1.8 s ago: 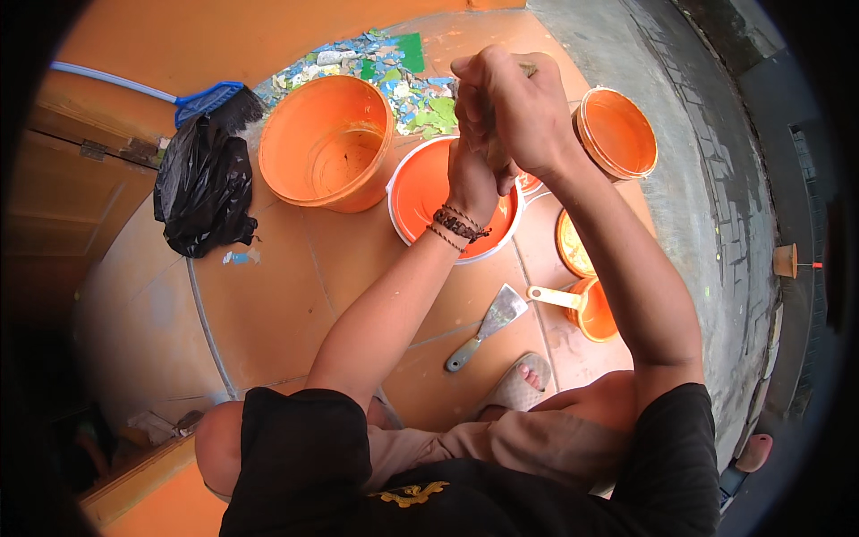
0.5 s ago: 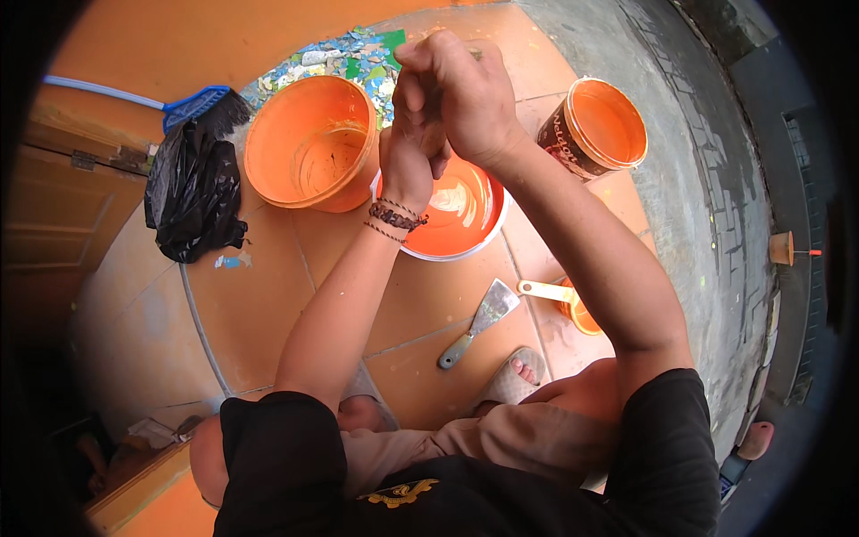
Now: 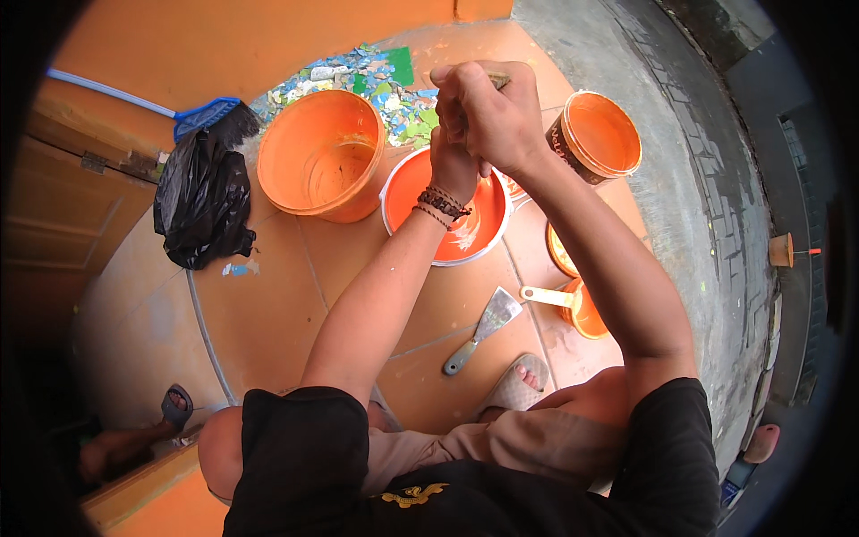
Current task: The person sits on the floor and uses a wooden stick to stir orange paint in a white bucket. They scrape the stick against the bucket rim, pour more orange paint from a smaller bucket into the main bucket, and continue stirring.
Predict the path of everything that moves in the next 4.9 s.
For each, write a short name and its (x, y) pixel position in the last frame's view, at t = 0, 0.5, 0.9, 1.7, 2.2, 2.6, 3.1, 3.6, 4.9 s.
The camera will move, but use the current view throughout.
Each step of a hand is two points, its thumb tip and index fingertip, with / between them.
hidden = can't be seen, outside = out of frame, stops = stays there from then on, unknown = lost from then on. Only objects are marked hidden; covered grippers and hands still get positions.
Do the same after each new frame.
wooden stirring stick: (481, 107) (480, 124) (487, 106) (470, 112) (388, 134) (415, 145) (436, 155) (432, 154) (421, 153)
orange plastic scoop with handle: (584, 309) (584, 309) (584, 309) (584, 309) (584, 309) (593, 303) (608, 287) (623, 265) (621, 251)
left hand: (451, 105)/(479, 123) (453, 135)/(479, 154) (450, 101)/(472, 134) (440, 110)/(462, 140) (373, 134)/(420, 153) (288, 56)/(381, 82) (321, 48)/(387, 96) (321, 52)/(391, 102) (341, 62)/(409, 109)
right hand: (436, 72)/(440, 111) (448, 77)/(450, 124) (456, 60)/(437, 89) (439, 75)/(430, 109) (567, 211)/(562, 246) (560, 303)/(542, 299) (558, 309)/(554, 307) (581, 301)/(575, 294) (601, 297)/(599, 292)

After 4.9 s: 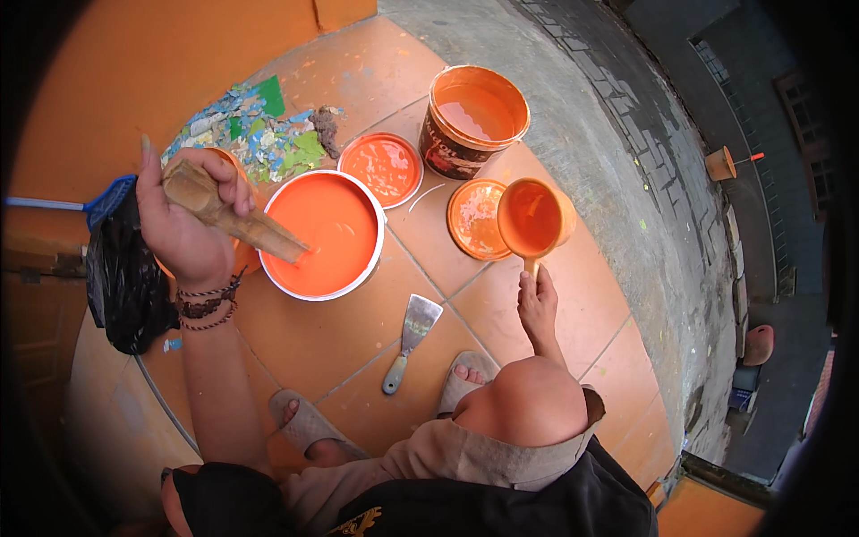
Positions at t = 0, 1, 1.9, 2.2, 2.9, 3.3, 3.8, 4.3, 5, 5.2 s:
wooden stirring stick: (235, 217) (231, 215) (207, 223) (212, 221) (203, 225) stops
orange plastic scoop with handle: (533, 222) (531, 223) (524, 299) stops
small dark-labelled bucket with orange interior: (474, 119) (474, 119) (474, 119) (474, 119) (472, 120) (475, 114) (489, 96) (526, 147) (443, 236) (426, 233)
left hand: (148, 156)/(214, 176) (142, 154)/(210, 168) (122, 193)/(160, 182) (121, 193)/(160, 180) (350, 144)/(365, 141) (425, 109)/(435, 108) (442, 97)/(451, 88) (484, 216)/(444, 171) (422, 310)/(392, 254) (411, 299)/(381, 249)
right hand: (524, 274)/(522, 269) (530, 271)/(523, 275) (572, 325)/(570, 327) (549, 207)/(545, 205) (538, 113)/(509, 107) (539, 98)/(501, 96) (552, 83)/(516, 74) (621, 99)/(563, 91) (564, 111)/(497, 125) (542, 104)/(479, 124)

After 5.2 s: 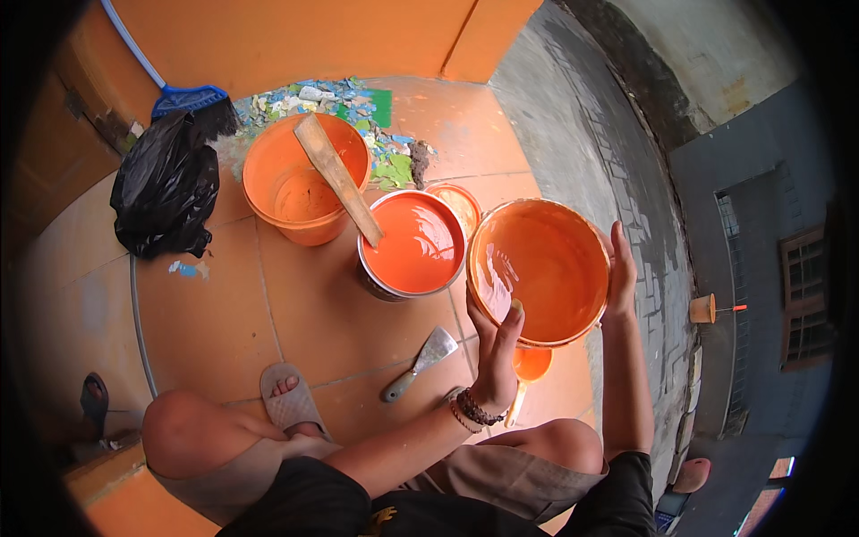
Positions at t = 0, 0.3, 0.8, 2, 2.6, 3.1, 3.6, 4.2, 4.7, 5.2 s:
small dark-labelled bucket with orange interior: (540, 271) (524, 267) (509, 262) (498, 256) (506, 259) (511, 262) (537, 250) (542, 206) (535, 209) (533, 206)
left hand: (514, 309)/(482, 273) (506, 300)/(475, 267) (494, 293)/(464, 266) (483, 286)/(458, 262) unknown
right hand: (618, 224)/(571, 220) (606, 215)/(559, 213) (595, 206)/(546, 208) (583, 193)/(535, 199) unknown

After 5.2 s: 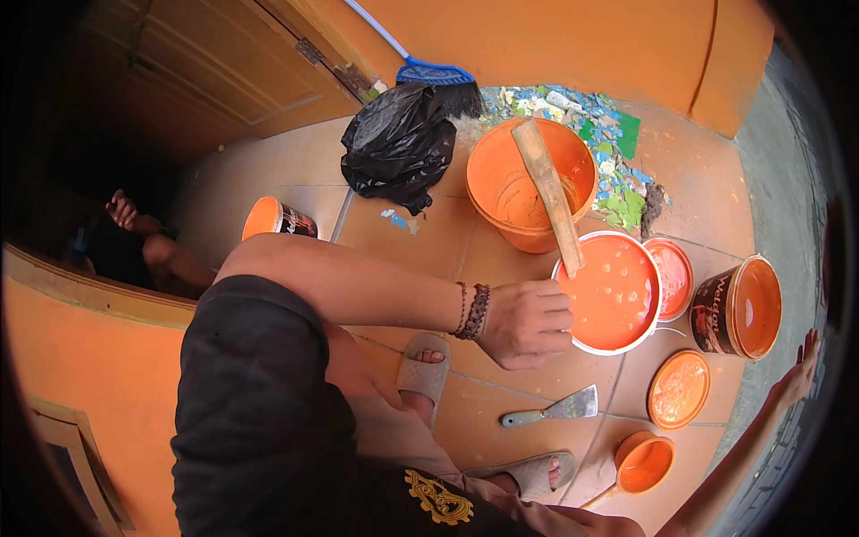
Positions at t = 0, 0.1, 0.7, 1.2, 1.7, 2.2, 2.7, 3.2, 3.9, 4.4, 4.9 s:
wooden stirring stick: (550, 195) (550, 195) (550, 195) (550, 192) (541, 225) (607, 223) (636, 221) (688, 260) (627, 257) (634, 224) (690, 241)
left hand: (548, 344)/(574, 326) (505, 285)/(525, 247) (507, 243)/(515, 194) (507, 116)/(504, 103) (488, 109)/(483, 110) (470, 130)/(461, 129) (483, 135)/(475, 130) (466, 138)/(458, 134) (467, 137)/(458, 132) (471, 140)/(462, 135) (464, 143)/(455, 139)

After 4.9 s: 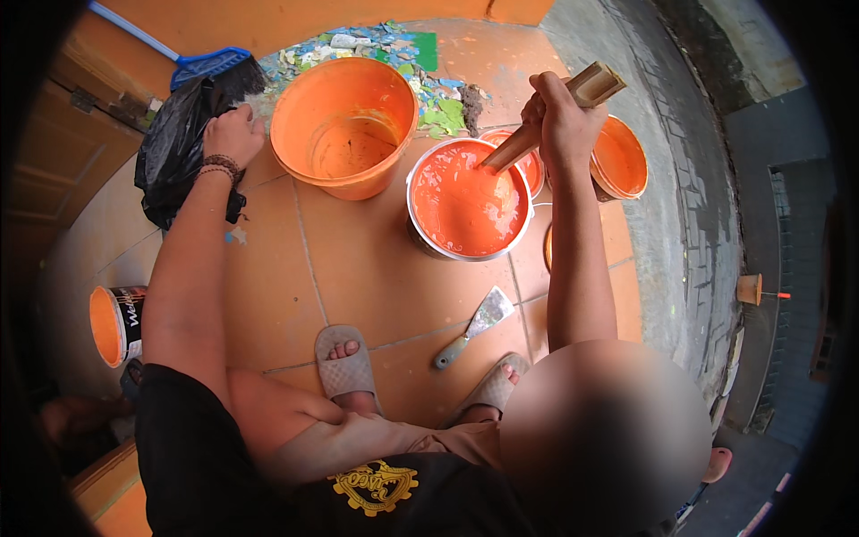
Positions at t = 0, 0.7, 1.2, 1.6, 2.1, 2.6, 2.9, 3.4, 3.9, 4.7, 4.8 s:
wooden stirring stick: (548, 121) (556, 156) (579, 161) (602, 143) (548, 135) (560, 149) (569, 162) (584, 129) (547, 132) (547, 141) (541, 130)
right hand: (539, 77)/(539, 94) (569, 101)/(571, 125) (620, 107)/(615, 110) (671, 73)/(667, 104) (539, 87)/(548, 118) (559, 102)/(555, 115) (587, 106)/(588, 122) (587, 61)/(597, 102) (530, 93)/(534, 112) (555, 74)/(561, 105) (530, 70)/(534, 100)

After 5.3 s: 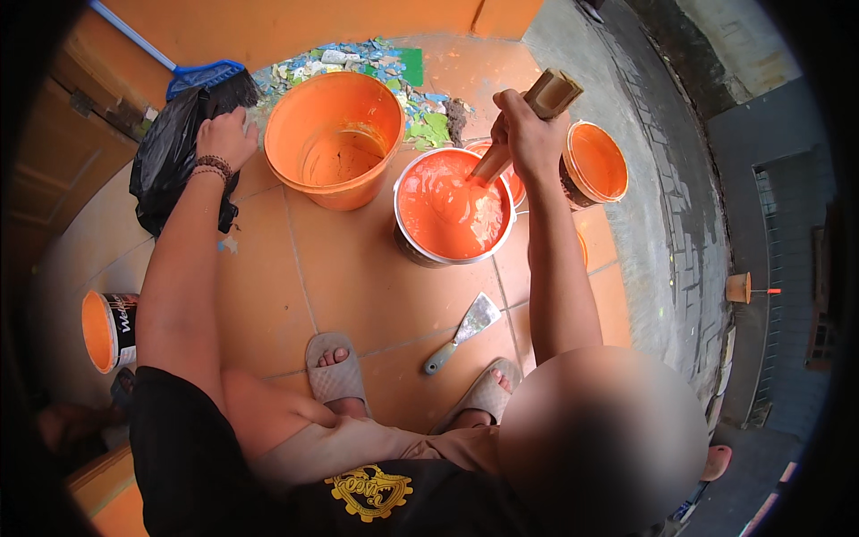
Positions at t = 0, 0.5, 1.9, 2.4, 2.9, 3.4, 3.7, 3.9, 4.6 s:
wooden stirring stick: (518, 132) (522, 152) (517, 144) (474, 140) (525, 129) (541, 158) (546, 175) (559, 181) (557, 134)
right hand: (501, 95)/(503, 109) (509, 110)/(506, 123) (509, 96)/(513, 110) (448, 106)/(450, 117) (517, 87)/(518, 105) (541, 108)/(544, 117) (560, 136)/(562, 145) (582, 142)/(583, 152) (609, 64)/(615, 97)

